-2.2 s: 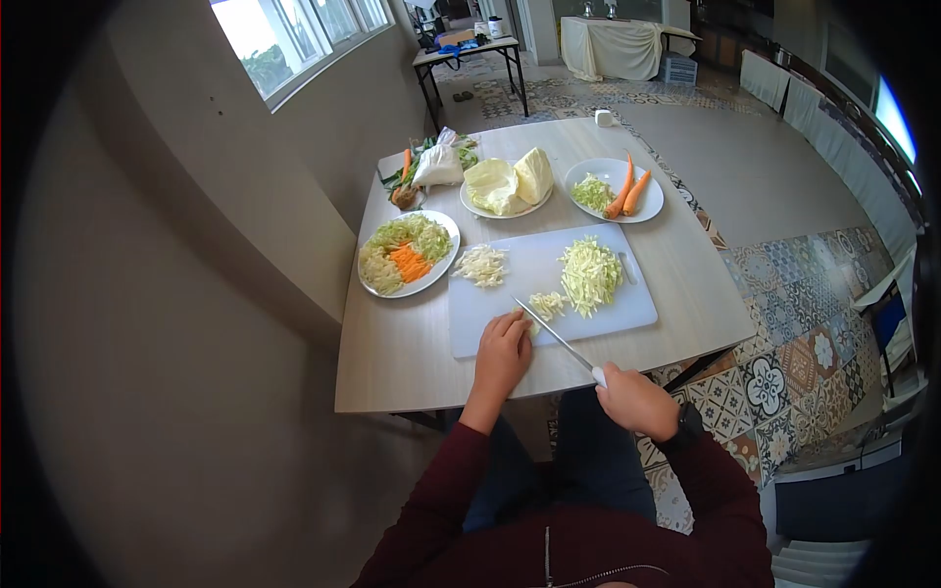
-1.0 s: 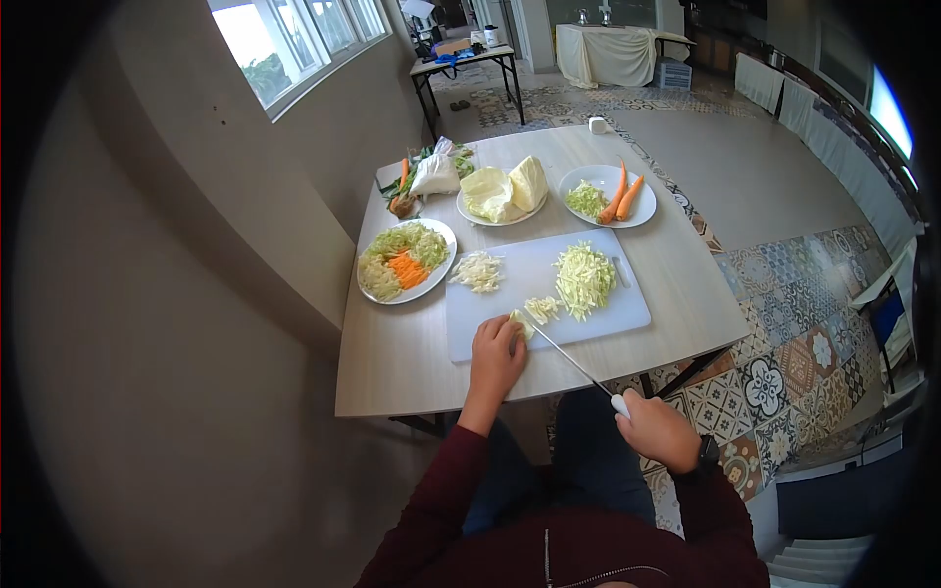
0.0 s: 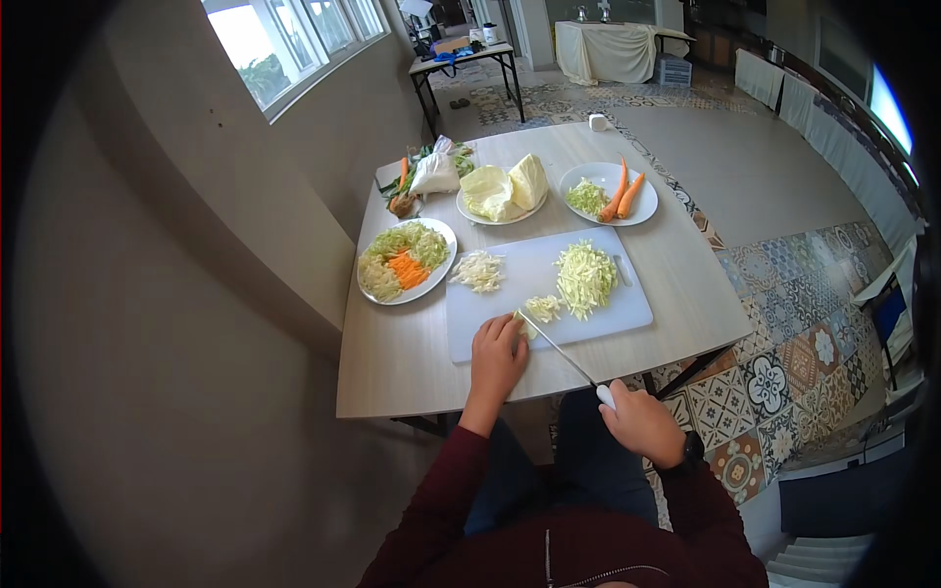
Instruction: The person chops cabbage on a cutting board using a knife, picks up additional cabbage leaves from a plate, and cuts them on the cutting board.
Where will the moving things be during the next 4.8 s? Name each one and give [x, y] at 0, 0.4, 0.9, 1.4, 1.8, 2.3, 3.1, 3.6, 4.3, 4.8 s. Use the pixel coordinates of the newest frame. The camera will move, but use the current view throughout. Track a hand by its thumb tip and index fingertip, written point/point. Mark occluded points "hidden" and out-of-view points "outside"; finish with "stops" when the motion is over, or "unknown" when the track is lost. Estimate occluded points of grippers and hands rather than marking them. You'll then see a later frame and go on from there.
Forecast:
white-handled kitchen knife: [573, 363] [569, 366] [565, 361] [553, 347] [564, 360] [584, 332] [599, 310] [589, 318] [580, 329] [587, 323]
right hand: [603, 408]/[618, 400] [595, 412]/[611, 408] [591, 406]/[607, 401] [584, 390]/[595, 386] [594, 399]/[603, 395] [605, 378]/[618, 371] [619, 363]/[618, 369] [606, 352]/[599, 361] [598, 367]/[601, 379] [602, 360]/[599, 369]

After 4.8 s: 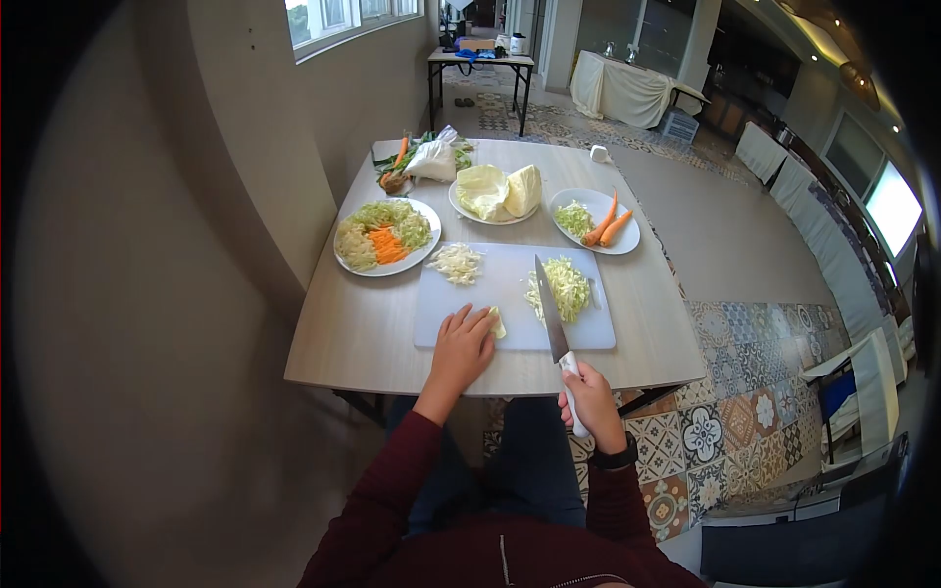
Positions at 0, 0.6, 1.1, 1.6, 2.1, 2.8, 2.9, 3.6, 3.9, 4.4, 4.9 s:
white-handled kitchen knife: [557, 334] [570, 328] [539, 338] [550, 335] [528, 348] [523, 352] [521, 349] [519, 346] [529, 357] [518, 333] [534, 366]
right hand: [565, 371]/[560, 380] [575, 379]/[571, 376] [551, 382]/[547, 370] [562, 378]/[561, 359] [547, 403]/[547, 366] [540, 402]/[540, 365] [539, 404]/[537, 364] [537, 405]/[534, 368] [548, 411]/[545, 374] [538, 384]/[535, 351] [556, 421]/[551, 386]

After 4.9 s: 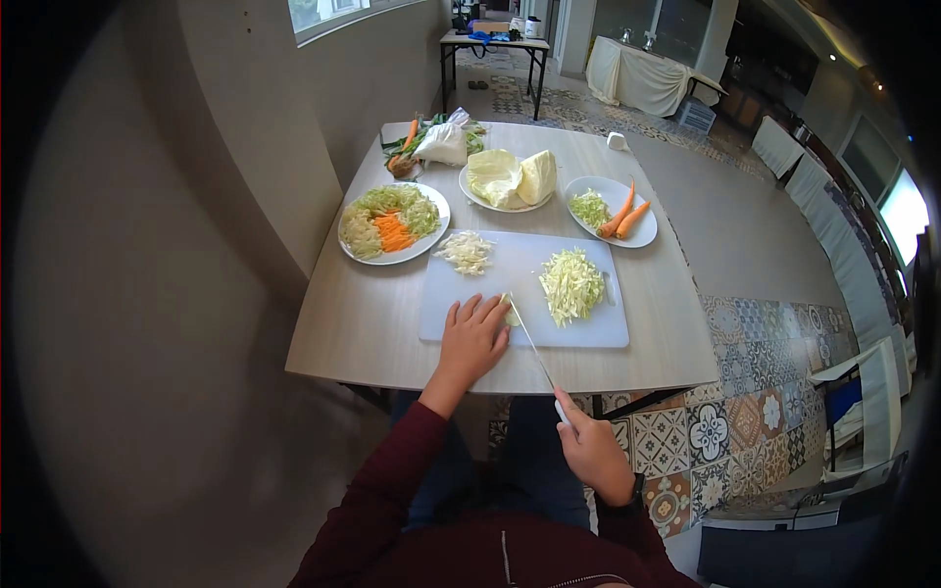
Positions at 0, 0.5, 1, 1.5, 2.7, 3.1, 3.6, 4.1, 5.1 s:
white-handled kitchen knife: [543, 366] [549, 372] [549, 366] [541, 369] [547, 382] [543, 373] [553, 373] [549, 368] [530, 338]
right hand: [563, 426]/[560, 388] [572, 435]/[571, 398] [573, 434]/[571, 397] [559, 431]/[559, 393] [565, 444]/[564, 403] [562, 437]/[562, 398] [575, 438]/[574, 402] [570, 428]/[568, 390] [548, 394]/[546, 361]

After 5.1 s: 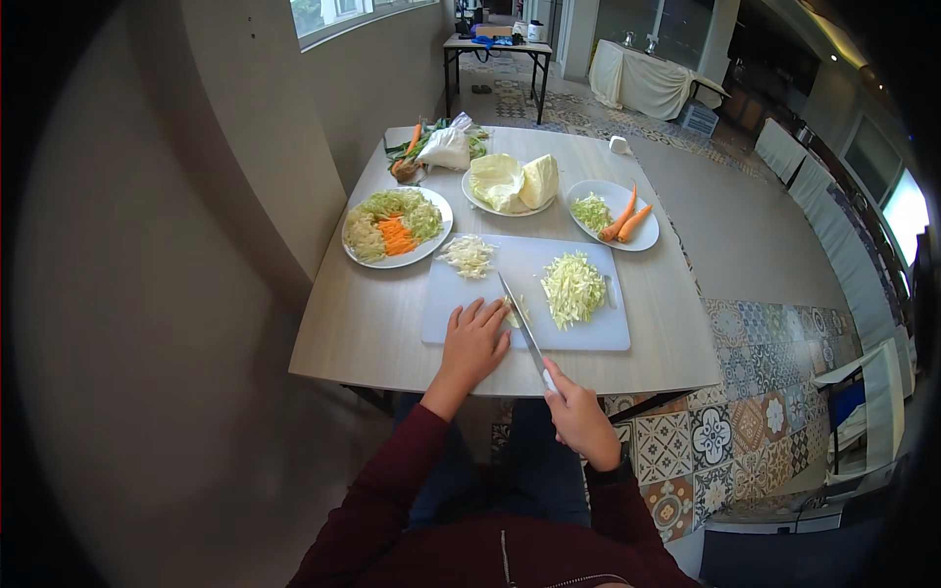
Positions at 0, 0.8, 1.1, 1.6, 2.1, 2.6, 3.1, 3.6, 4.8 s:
white-handled kitchen knife: [531, 341] [542, 372] [552, 365] [539, 367] [532, 366] [529, 361] [529, 365] [541, 378] [536, 370]
right hand: [549, 397]/[547, 364] [562, 432]/[562, 395] [567, 423]/[568, 388] [557, 426]/[557, 389] [546, 427]/[548, 388] [541, 417]/[544, 378] [539, 422]/[543, 382] [561, 442]/[561, 402] [547, 428]/[552, 391]

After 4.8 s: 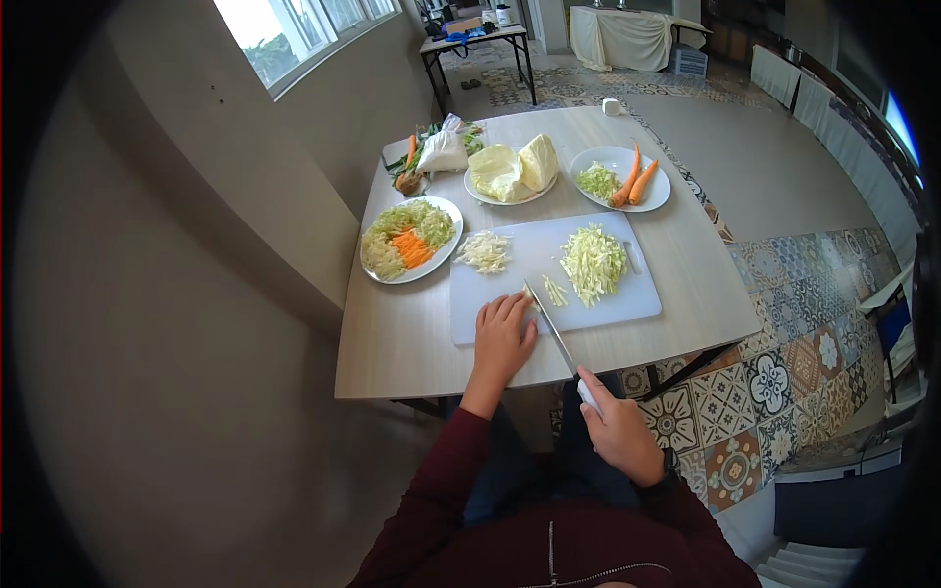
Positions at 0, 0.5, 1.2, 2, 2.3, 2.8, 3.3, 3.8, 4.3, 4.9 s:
right hand: [585, 409]/[584, 370] [584, 409]/[583, 370] [584, 420]/[585, 378] [592, 403]/[589, 364] [593, 405]/[589, 367] [589, 387]/[581, 352] [596, 406]/[590, 370] [604, 402]/[600, 368] [595, 404]/[589, 366] [607, 396]/[594, 363]

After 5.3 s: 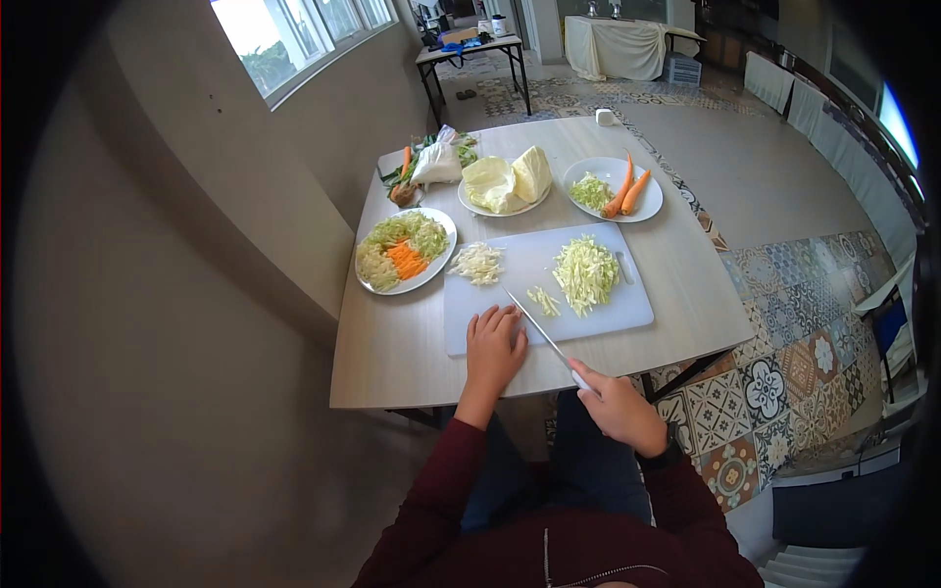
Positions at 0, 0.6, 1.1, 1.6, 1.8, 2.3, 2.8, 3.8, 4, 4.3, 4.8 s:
white-handled kitchen knife: [554, 347] [559, 356] [555, 352] [549, 347] [558, 354] [596, 334] [592, 321] [635, 287] [644, 267] stops
left hand: [520, 331]/[517, 315] [517, 330]/[515, 316] [517, 330]/[515, 315] [517, 331]/[515, 314] [518, 334]/[516, 315] [530, 304]/[528, 284] [534, 268]/[529, 269] [520, 265]/[512, 270] [496, 234]/[486, 236] [499, 215]/[487, 195] [509, 217]/[498, 202]
right hand: [584, 392]/[573, 359] [591, 407]/[582, 373] [588, 403]/[578, 368] [578, 391]/[568, 357] [593, 401]/[582, 369] [620, 385]/[614, 350] [618, 380]/[611, 345] [637, 349]/[633, 337] [651, 325]/[646, 315] stops

